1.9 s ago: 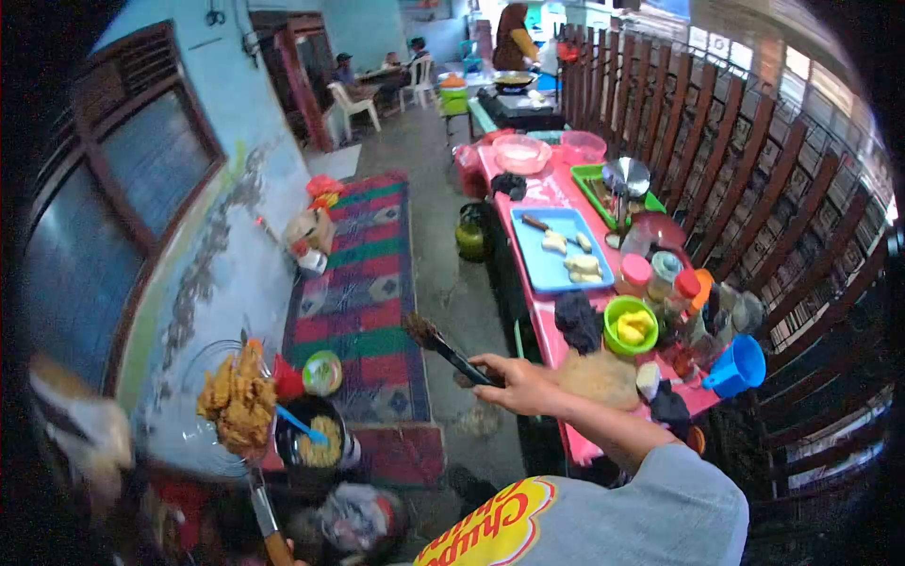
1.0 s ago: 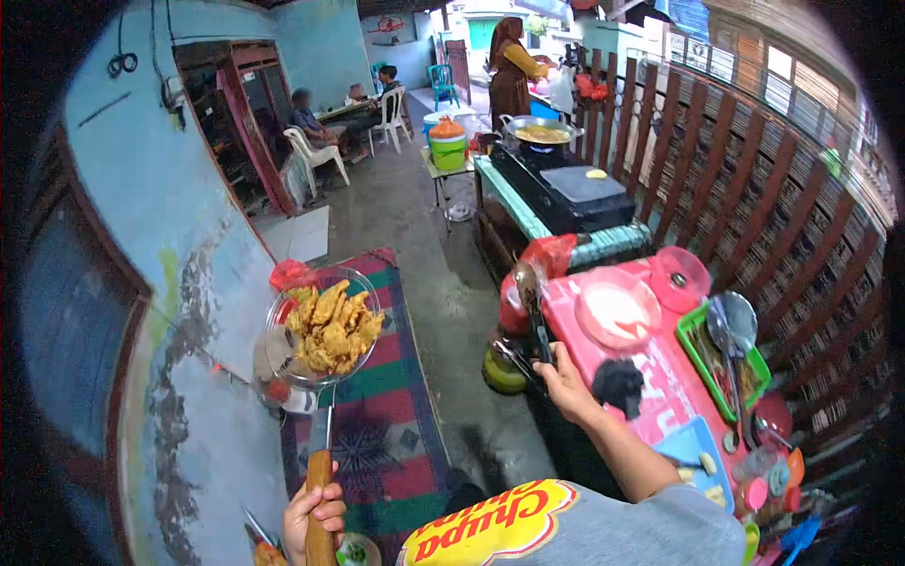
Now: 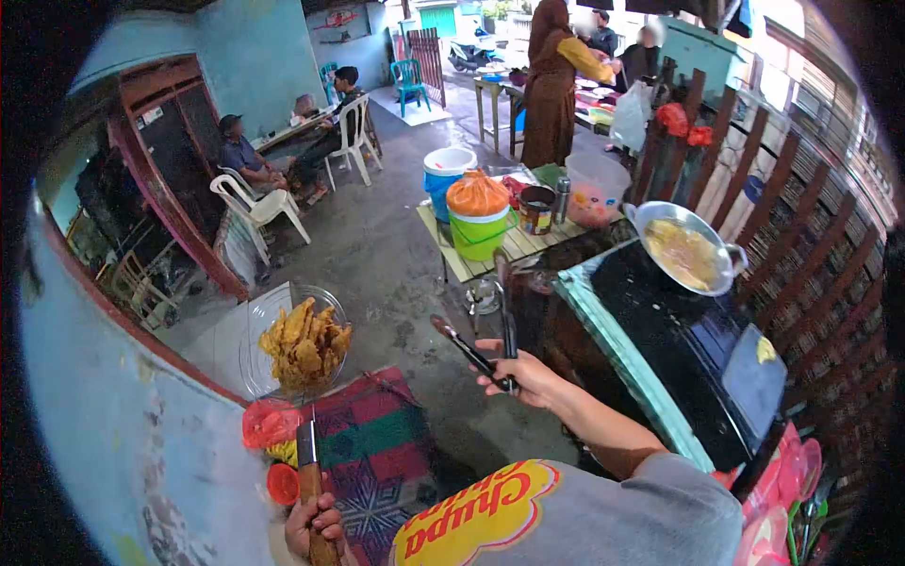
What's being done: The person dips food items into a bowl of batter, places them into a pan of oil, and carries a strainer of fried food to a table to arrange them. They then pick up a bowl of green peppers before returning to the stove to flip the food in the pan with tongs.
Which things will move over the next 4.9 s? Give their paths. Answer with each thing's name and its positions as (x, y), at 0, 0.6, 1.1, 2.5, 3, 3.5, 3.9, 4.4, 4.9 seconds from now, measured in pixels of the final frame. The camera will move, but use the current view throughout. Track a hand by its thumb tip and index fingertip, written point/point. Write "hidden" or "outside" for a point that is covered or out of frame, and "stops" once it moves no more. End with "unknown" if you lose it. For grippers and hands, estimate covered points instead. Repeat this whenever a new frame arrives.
wire strainer with wooden handle: (307, 427) (289, 196) (318, 136) (448, 59) (482, 54) (502, 55) (517, 55) (529, 57) (541, 61)
black metal tongs: (489, 342) (396, 187) (372, 113) (492, 72) (532, 77) (541, 81) stops
batch of golden fried fritters: (304, 345) (306, 162) (333, 118) (461, 53) (495, 49) (513, 50) (528, 53) (538, 54) (550, 62)
left hand: (308, 497)/(323, 482) (276, 218)/(286, 216) (307, 146)/(313, 146) (439, 61)/(442, 64) (473, 54)/(477, 57) (494, 54)/(497, 58) (512, 54)/(513, 57) (523, 55)/(524, 59) (537, 62)/(538, 63)
right hand: (497, 372)/(483, 345) (405, 210)/(407, 221) (382, 125)/(377, 135) (493, 82)/(500, 89) (532, 86)/(543, 89) (545, 90)/(553, 89) (562, 85)/(564, 85) (563, 79)/(564, 80) (554, 65)/(559, 65)

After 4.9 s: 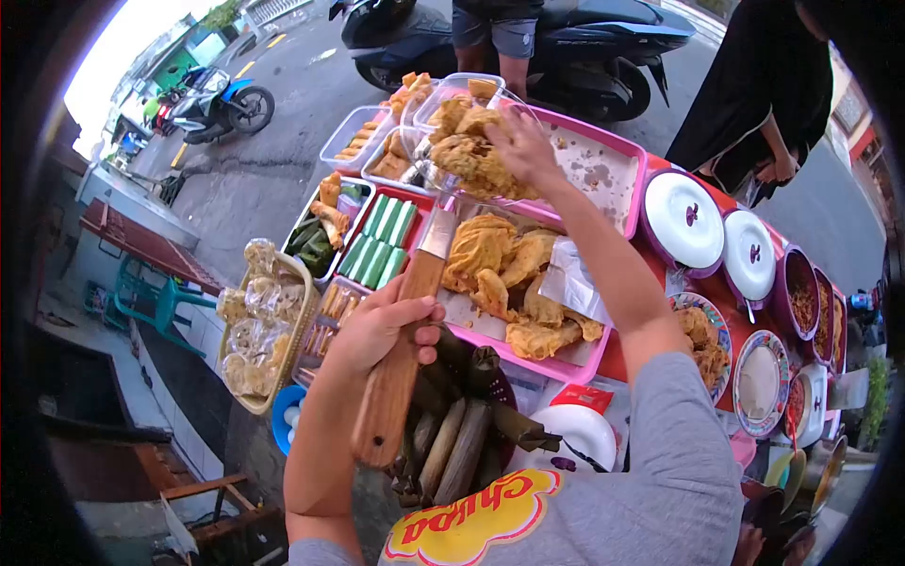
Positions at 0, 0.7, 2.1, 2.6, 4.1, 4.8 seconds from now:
wire strainer with wooden handle: (441, 226) (550, 189) (511, 167) (427, 160) (332, 249) (437, 253)
batch of golden fried fritters: (478, 147) (585, 149) (575, 169) (578, 169) (612, 191) (612, 191)
small pink bowl of green chilies: (506, 167) (506, 167) (506, 167) (506, 167) (527, 192) (631, 268)
left hand: (432, 296)/(437, 277) (543, 271)/(527, 244) (509, 260)/(496, 228) (431, 258)/(430, 229) (312, 370)/(320, 338) (413, 373)/(414, 332)
right hand: (485, 129)/(496, 103) (618, 142)/(609, 140) (586, 190)/(594, 174) (561, 185)/(569, 167) (566, 194)/(567, 192) (655, 250)/(658, 247)

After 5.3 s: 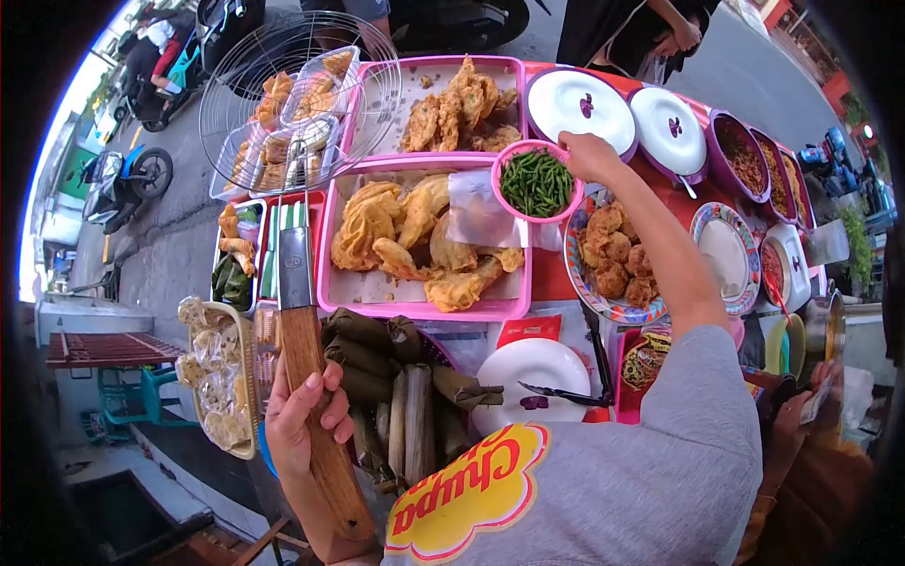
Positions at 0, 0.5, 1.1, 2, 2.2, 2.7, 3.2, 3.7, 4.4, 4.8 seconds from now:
wire strainer with wooden handle: (294, 252) (322, 211) (404, 158) (433, 133) (419, 131) (210, 191) (210, 226) (203, 248) (222, 255) (219, 260)
small pink bowl of green chilies: (537, 183) (528, 162) (510, 191) (574, 179) (569, 172) (541, 181) stops
clear plastic bag: (485, 211) (485, 211) (485, 211) (506, 206) (492, 192) (358, 249) (356, 283) (366, 309) (373, 319) (377, 319)
left hand: (311, 375)/(306, 333) (360, 305)/(347, 277) (442, 239)/(430, 219) (469, 192)/(452, 178) (451, 191)/(439, 180) (255, 268)/(252, 256) (263, 336)/(263, 321) (261, 366)/(258, 345) (279, 376)/(272, 348) (274, 375)/(270, 348)
right hand: (568, 159)/(563, 147) (564, 145)/(567, 133) (537, 158)/(540, 150) (612, 158)/(610, 149) (605, 152)/(602, 143) (578, 157)/(572, 147) (581, 168)/(580, 159) (579, 165)/(572, 151) (552, 150)/(531, 139) (566, 159)/(547, 143)

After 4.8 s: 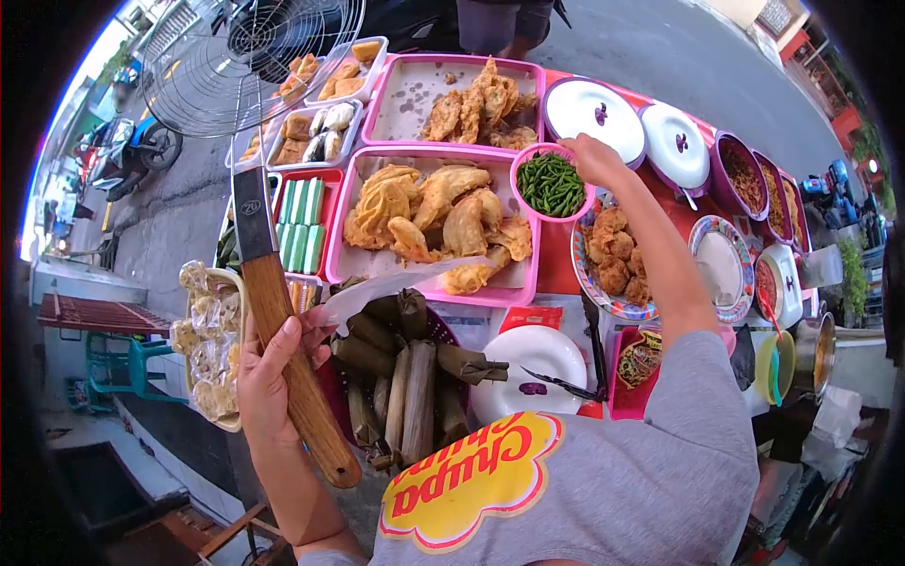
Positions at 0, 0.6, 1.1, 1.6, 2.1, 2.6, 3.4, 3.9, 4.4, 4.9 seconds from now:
wire strainer with wooden handle: (252, 201) (267, 203) (204, 261) (235, 235) (256, 199) (177, 403) (238, 425) (284, 437) (358, 497) outside
black metal tongs: (585, 378) (585, 378) (585, 378) (585, 378) (585, 378) (585, 378) (570, 375) (567, 415) (613, 516) outside
batch of golden fried fritters: (479, 112) (479, 112) (464, 107) (444, 111) (459, 113) stops
clear plastic bag: (396, 283) (421, 286) (378, 328) (378, 310) (431, 270) (654, 248) (592, 329) stops
left hand: (290, 321)/(287, 297) (302, 329)/(300, 295) (265, 388)/(251, 351) (282, 355)/(269, 317) (312, 304)/(315, 257) (233, 487)/(231, 450) (286, 530)/(280, 481) (285, 522)/(291, 467) (306, 539)/(327, 494) outside
right hand: (579, 161)/(562, 145) (473, 225)/(449, 186) (482, 93)/(504, 89) (488, 114)/(488, 109) (430, 308)/(412, 276) (716, 321)/(726, 279) (594, 409)/(596, 408) (600, 449)/(610, 440) (610, 564)/(615, 558) outside

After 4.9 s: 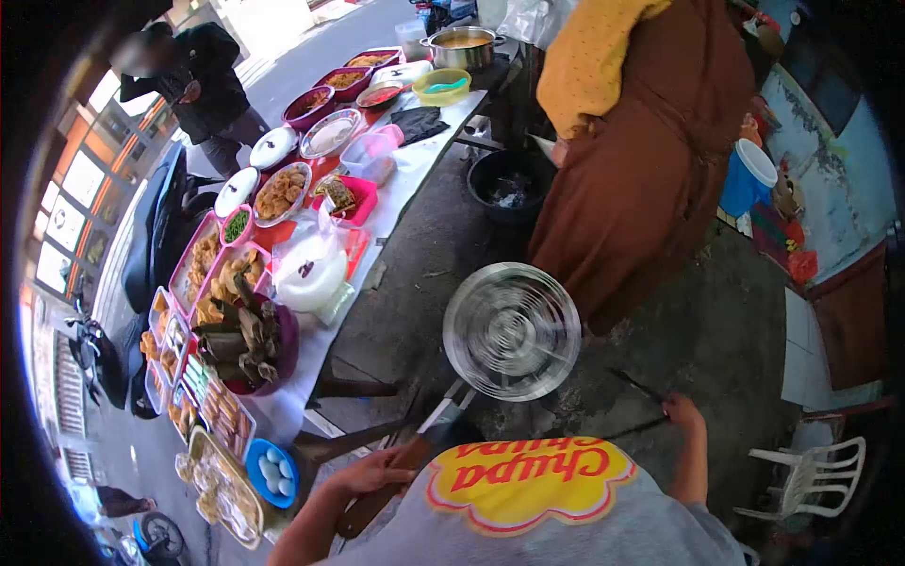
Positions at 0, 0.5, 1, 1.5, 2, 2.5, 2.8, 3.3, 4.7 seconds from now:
wire strainer with wooden handle: (447, 413) (708, 366) (804, 275) (827, 210) (794, 124) (763, 84) (741, 68) (723, 39) (659, 20)
black metal tongs: (641, 402) (724, 448) (775, 382) (819, 284) (806, 180) (788, 132) (769, 85) (763, 79) (689, 13)
left hand: (414, 476)/(418, 457) (698, 393)/(690, 391) (803, 280)/(798, 282) (828, 213)/(824, 216) (800, 135)/(795, 136) (772, 89)/(767, 89) (752, 72)/(747, 72) (731, 44)/(729, 44) (670, 19)/(671, 21)
right hand: (664, 404)/(668, 406) (736, 465)/(730, 464) (785, 396)/(781, 395) (827, 294)/(823, 294) (817, 190)/(815, 190) (794, 137)/(791, 135) (772, 91)/(769, 87) (763, 80)/(760, 79) (692, 14)/(687, 15)

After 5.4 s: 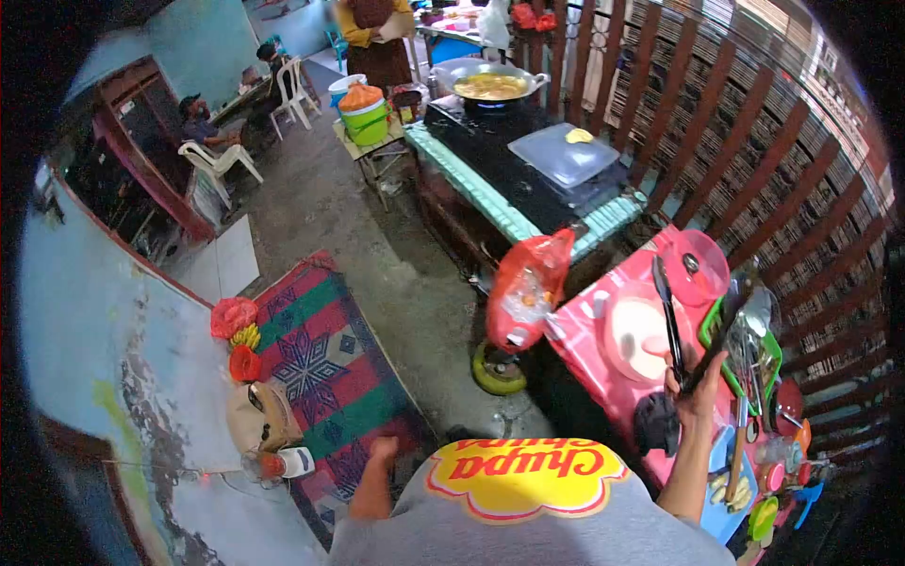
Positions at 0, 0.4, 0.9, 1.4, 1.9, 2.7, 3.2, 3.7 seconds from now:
black metal tongs: (693, 337) (579, 168) (525, 68) (518, 70) (522, 71) (502, 64) (491, 71) (488, 71)
left hand: (399, 437)/(398, 443) (360, 374)/(362, 378) (313, 317)/(314, 323) (321, 262)/(321, 265) (339, 211)/(338, 214) (340, 242)/(339, 247) (351, 226)/(350, 229) (344, 237)/(345, 240)
right hand: (725, 350)/(680, 341) (606, 176)/(576, 191) (529, 70)/(545, 78) (519, 67)/(534, 72) (524, 72)/(540, 73) (506, 66)/(518, 61) (494, 77)/(505, 69) (483, 79)/(505, 73)

